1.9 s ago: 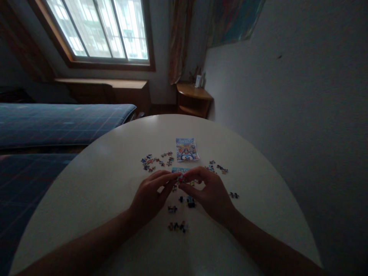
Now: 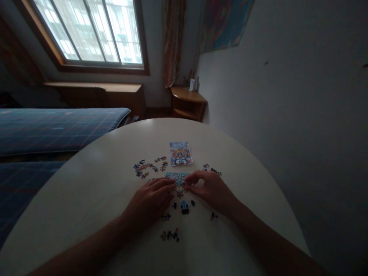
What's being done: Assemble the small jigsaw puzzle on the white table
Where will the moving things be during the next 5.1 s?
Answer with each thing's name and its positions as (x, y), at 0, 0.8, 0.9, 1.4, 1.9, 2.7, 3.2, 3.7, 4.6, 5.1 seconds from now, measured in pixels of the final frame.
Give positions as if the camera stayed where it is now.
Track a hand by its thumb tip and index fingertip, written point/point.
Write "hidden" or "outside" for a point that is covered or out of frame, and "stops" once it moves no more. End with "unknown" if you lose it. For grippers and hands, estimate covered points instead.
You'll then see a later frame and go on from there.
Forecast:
left hand: (171, 193)/(178, 187) (172, 197)/(180, 193) (171, 196)/(179, 192) (169, 195)/(178, 192) (170, 195)/(179, 189) (179, 203)/(185, 188) (176, 200)/(181, 191) (174, 198)/(181, 190) stops
right hand: (186, 187)/(185, 183) (184, 189)/(182, 185) (185, 188)/(182, 185) (180, 189)/(179, 184) (182, 191)/(179, 184) (186, 191)/(179, 188) (189, 194)/(180, 190) (216, 175)/(213, 174) (201, 175)/(198, 173) (200, 175)/(200, 176)

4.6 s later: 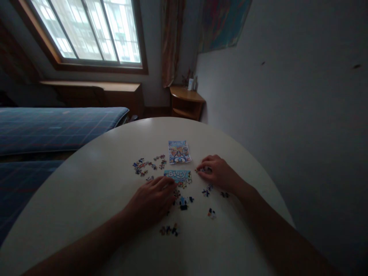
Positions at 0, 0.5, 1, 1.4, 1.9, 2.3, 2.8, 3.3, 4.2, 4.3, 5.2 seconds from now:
orange and blue jigsaw piece: (198, 170) (197, 172) (191, 179) (188, 182) (188, 183) (189, 183) (189, 183) (187, 181) stops
right hand: (199, 173)/(197, 171) (199, 173)/(198, 174) (193, 183)/(196, 185) (191, 191)/(185, 184) (192, 192)/(187, 187) (192, 193)/(188, 186) (191, 192)/(192, 187) (187, 188)/(187, 180) (191, 185)/(182, 179) (191, 185)/(182, 176) (188, 185)/(186, 182)

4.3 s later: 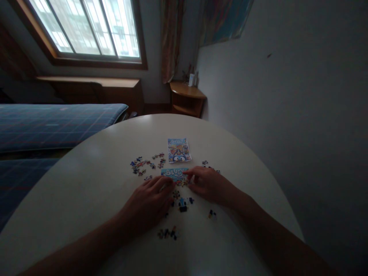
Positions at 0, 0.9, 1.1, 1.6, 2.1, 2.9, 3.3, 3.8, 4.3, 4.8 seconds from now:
orange and blue jigsaw piece: (187, 181) (186, 180) (187, 180) (195, 179) (200, 176) hidden hidden hidden hidden hidden
left hand: (169, 196)/(178, 186) (170, 196)/(177, 187) (170, 196)/(177, 187) (169, 195)/(177, 186) (152, 179)/(157, 178) (155, 174)/(163, 168) (153, 170)/(159, 168) (155, 174)/(162, 166) (155, 174)/(161, 165) (162, 192)/(173, 185)
right hand: (191, 185)/(182, 175) (188, 184)/(185, 182) (190, 185)/(187, 181) (196, 185)/(197, 181) (200, 176)/(199, 177) (199, 173)/(198, 172) (199, 173)/(198, 172) (199, 173)/(196, 172) (177, 159)/(175, 160) (163, 158)/(162, 155)

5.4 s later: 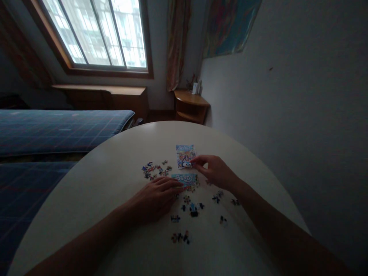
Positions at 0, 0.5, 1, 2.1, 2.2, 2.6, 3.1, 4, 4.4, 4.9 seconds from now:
reddish patterned jigsaw piece: (190, 163) (199, 181) (198, 180) (196, 185) stops
left hand: (173, 199)/(187, 191) (173, 207)/(189, 197) stops
right hand: (192, 164)/(188, 164) (202, 182)/(197, 180) (200, 182)/(196, 180) (199, 190)/(194, 187) (198, 191)/(194, 187) (197, 191)/(193, 187) (198, 192)/(195, 189) (197, 191)/(194, 189) (197, 191)/(194, 188) (200, 191)/(198, 188)

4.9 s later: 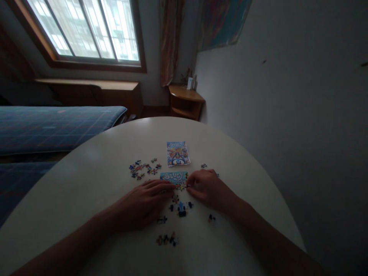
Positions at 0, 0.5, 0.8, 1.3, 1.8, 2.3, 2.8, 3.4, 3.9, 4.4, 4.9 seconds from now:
left hand: (160, 206)/(179, 196) (144, 172)/(149, 170) (131, 165)/(135, 164) (130, 166)/(131, 165) (130, 166)/(133, 165) (138, 168)/(140, 165) (162, 227)/(170, 184) (160, 219)/(171, 186) stops
right hand: (190, 189)/(188, 186) (198, 177)/(196, 177) (196, 171)/(195, 171) (196, 172)/(195, 172) (199, 173)/(197, 172) (200, 173)/(199, 171) (214, 175)/(212, 173) (227, 197)/(228, 196) (220, 195)/(226, 193) (214, 174)/(213, 175) (211, 171)/(207, 168)

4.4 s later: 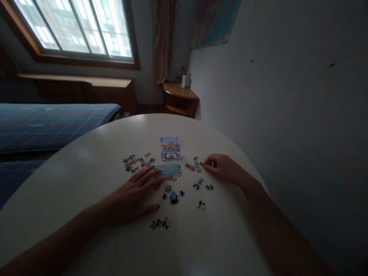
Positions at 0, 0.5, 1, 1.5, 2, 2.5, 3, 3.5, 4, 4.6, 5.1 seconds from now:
left hand: (156, 206)/(165, 178) (156, 206)/(166, 179) (156, 206)/(166, 180) (155, 206)/(166, 180) (156, 206)/(166, 179) (155, 205)/(166, 179) (155, 202)/(165, 179) (144, 172)/(147, 163) (148, 174)/(153, 162) (147, 173)/(154, 166) (143, 169)/(147, 168)
right hand: (205, 166)/(204, 167) (202, 163)/(199, 161) (209, 160)/(204, 160) (206, 162)/(203, 162) (202, 166)/(202, 166) (207, 158)/(203, 158) (203, 160)/(202, 159) (199, 160)/(195, 158) (196, 160)/(193, 159) (195, 161)/(192, 161) (194, 162)/(191, 162)

